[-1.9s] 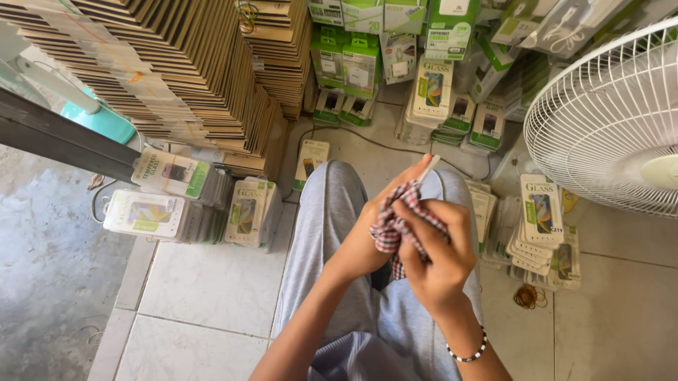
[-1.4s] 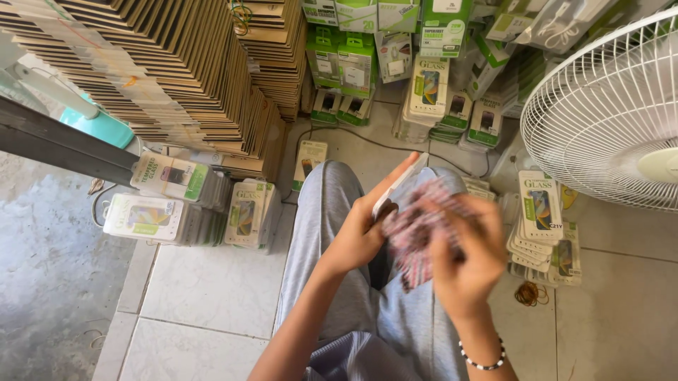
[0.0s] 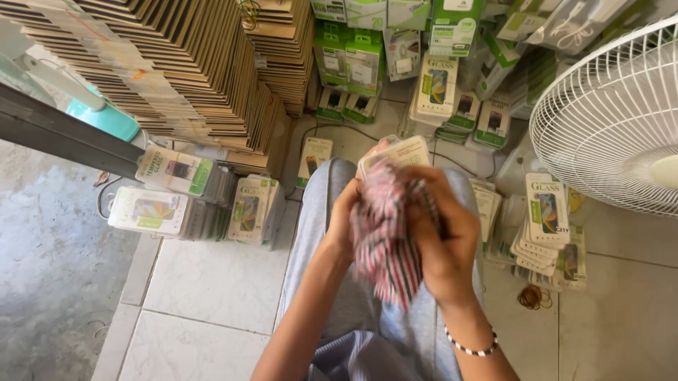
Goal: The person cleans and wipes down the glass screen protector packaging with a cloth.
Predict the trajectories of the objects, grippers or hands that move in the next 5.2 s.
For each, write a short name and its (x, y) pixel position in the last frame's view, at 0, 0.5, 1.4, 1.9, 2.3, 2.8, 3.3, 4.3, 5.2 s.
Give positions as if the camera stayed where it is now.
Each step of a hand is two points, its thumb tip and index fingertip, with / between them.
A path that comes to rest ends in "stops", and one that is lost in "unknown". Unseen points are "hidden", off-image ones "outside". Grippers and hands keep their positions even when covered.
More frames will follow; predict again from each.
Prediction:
red checkered cloth: (386, 231) (353, 218) (369, 198) (358, 215) (364, 227) (356, 251) (366, 248) (374, 233) (360, 258)
white and green screen protector pack: (396, 169) (405, 194) (419, 189) (396, 177) (391, 178) (379, 185) (411, 195) hidden (377, 191)
left hand: (371, 186)/(386, 146) (361, 163)/(394, 138) (364, 158)/(392, 157) (348, 147)/(400, 162) (338, 156)/(397, 159) (326, 154)/(378, 142) (349, 162)/(398, 150) (340, 177)/(400, 178) (343, 156)/(364, 135)
right hand: (422, 202)/(413, 186) (350, 224)/(357, 183) (395, 185)/(399, 151) (377, 210)/(378, 184) (381, 221)/(379, 206) (375, 259)/(369, 238) (380, 248)/(372, 225) (383, 205)/(377, 188) (379, 269)/(371, 252)

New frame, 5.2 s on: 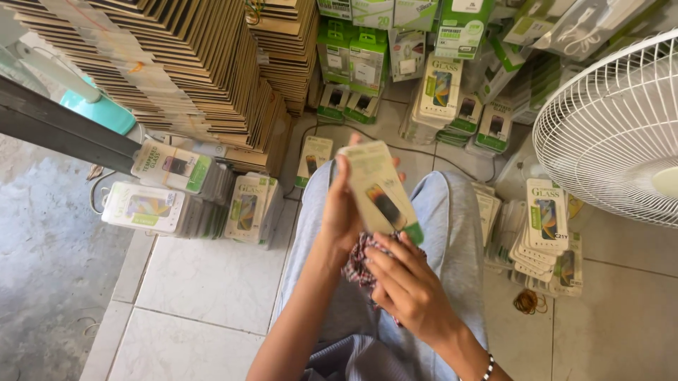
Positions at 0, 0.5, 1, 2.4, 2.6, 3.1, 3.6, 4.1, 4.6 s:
red checkered cloth: (362, 261) (378, 241) (404, 231) (407, 218) (406, 222) (404, 230) (405, 222) (432, 213) (449, 202)
white and green screen protector pack: (380, 194) (400, 187) (387, 191) (376, 270) (378, 259) (386, 245) (394, 230) (402, 215) (408, 197)
left hand: (348, 156)/(369, 136) (381, 172)/(398, 154) (377, 170)/(400, 154) (402, 202)/(427, 182) (395, 207)/(425, 181) (406, 216)/(422, 202) (412, 210)/(435, 176) (404, 204)/(418, 163) (406, 205)/(413, 156)
right hand: (381, 273)/(373, 256) (392, 258)/(388, 237) (409, 238)/(409, 213) (435, 198)/(435, 171) (425, 195)/(424, 171) (428, 204)/(422, 187) (427, 212)/(421, 191) (462, 191)/(456, 166) (479, 197)/(469, 161)

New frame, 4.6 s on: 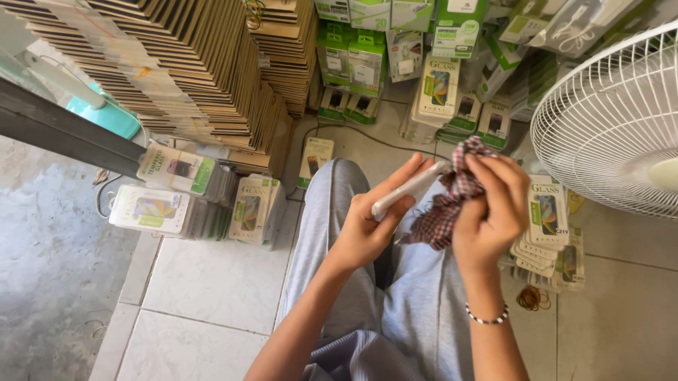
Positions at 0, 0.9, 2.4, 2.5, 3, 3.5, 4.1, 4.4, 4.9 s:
red checkered cloth: (449, 198) (426, 240) (414, 203) (406, 198) (436, 229) (367, 247) (366, 239) (416, 208) (426, 194)
white and green screen protector pack: (409, 194) (387, 202) (391, 180) (391, 174) (405, 178) (409, 185) (405, 188) (394, 210) (400, 209)
left hand: (407, 201)/(413, 154) (385, 181)/(386, 155) (346, 152)/(392, 144) (348, 149)/(393, 144) (354, 152)/(382, 143) (375, 172)/(424, 173) (370, 184)/(413, 182) (387, 184)/(422, 185) (399, 196)/(426, 188)
right hand: (479, 192)/(467, 157) (443, 210)/(436, 186) (417, 200)/(417, 173) (404, 212)/(405, 187) (442, 201)/(454, 193) (382, 256)/(373, 241) (371, 225)/(365, 212) (422, 178)/(423, 150) (437, 153)/(443, 129)

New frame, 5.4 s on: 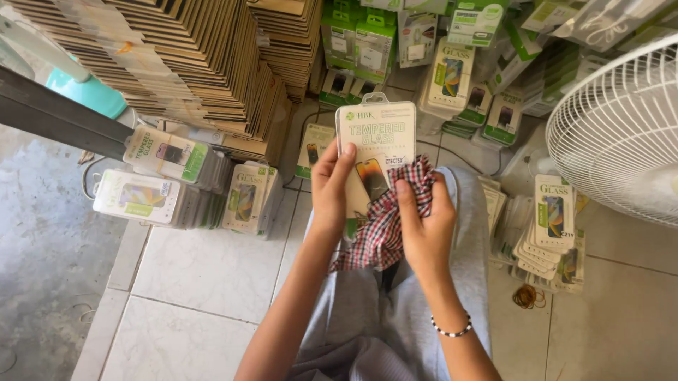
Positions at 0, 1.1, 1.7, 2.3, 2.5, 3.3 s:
red checkered cloth: (388, 219) (328, 177) (329, 151) (499, 199) (495, 252) (455, 270)
white and green screen protector pack: (376, 164) (320, 149) (320, 144) (315, 150) stops
white and green screen protector pack: (493, 210) (493, 210) (493, 210) (493, 210) (493, 210) (477, 215)
left hand: (348, 146)/(363, 134) (310, 161)/(302, 136) (315, 160)/(310, 136) (483, 124)/(487, 107) (513, 202)/(514, 193) (483, 238)/(455, 213)
right hand: (402, 180)/(411, 177) (330, 161)/(338, 153) (338, 135)/(343, 127) (521, 183)/(520, 172) (508, 227)/(506, 224) (465, 246)/(485, 242)

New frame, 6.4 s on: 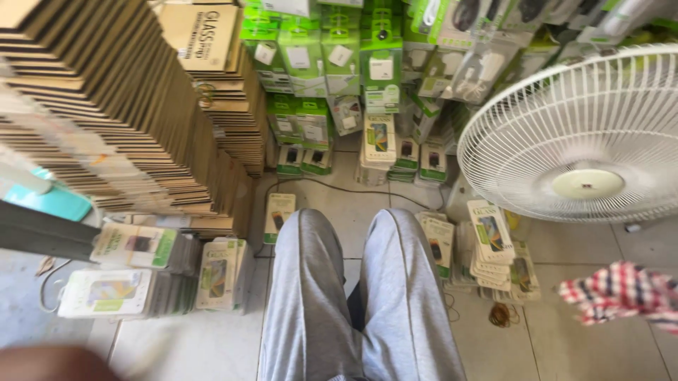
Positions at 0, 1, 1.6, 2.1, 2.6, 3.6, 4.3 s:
red checkered cloth: hidden (420, 204) (372, 232) (394, 233) (379, 236) (368, 263) (394, 259)
white and green screen protector pack: hidden (381, 245) (362, 239) (371, 228) (375, 227) (378, 214) (385, 222)

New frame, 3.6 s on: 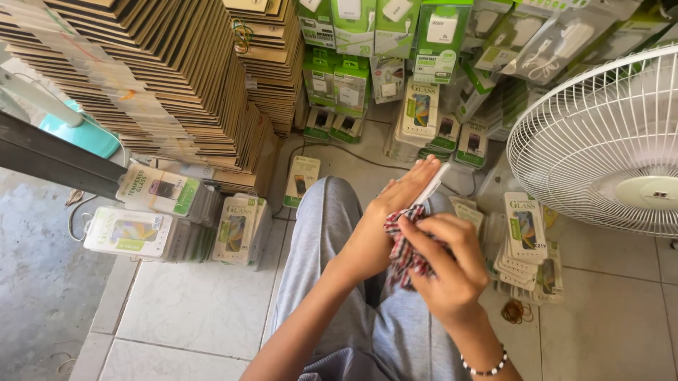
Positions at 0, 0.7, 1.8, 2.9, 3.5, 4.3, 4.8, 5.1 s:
red checkered cloth: (406, 246) (435, 246) (432, 248) (424, 243) (443, 222) (448, 235) (422, 266) (403, 271)
white and green screen protector pack: (426, 194) (434, 205) (425, 203) (427, 202) (418, 214) (414, 210) (381, 211) (379, 190)
left hand: (426, 214)/(436, 159) (412, 226)/(452, 174) (414, 221)/(445, 179) (410, 231)/(447, 177) (405, 226)/(438, 181) (416, 219)/(427, 201) (387, 192)/(359, 153) (416, 205)/(367, 145)
right hand: (406, 250)/(409, 217) (439, 230)/(452, 206) (432, 240)/(443, 218) (428, 224)/(435, 203) (442, 202)/(451, 183) (460, 203)/(467, 185) (412, 230)/(424, 222) (408, 244)/(416, 229)

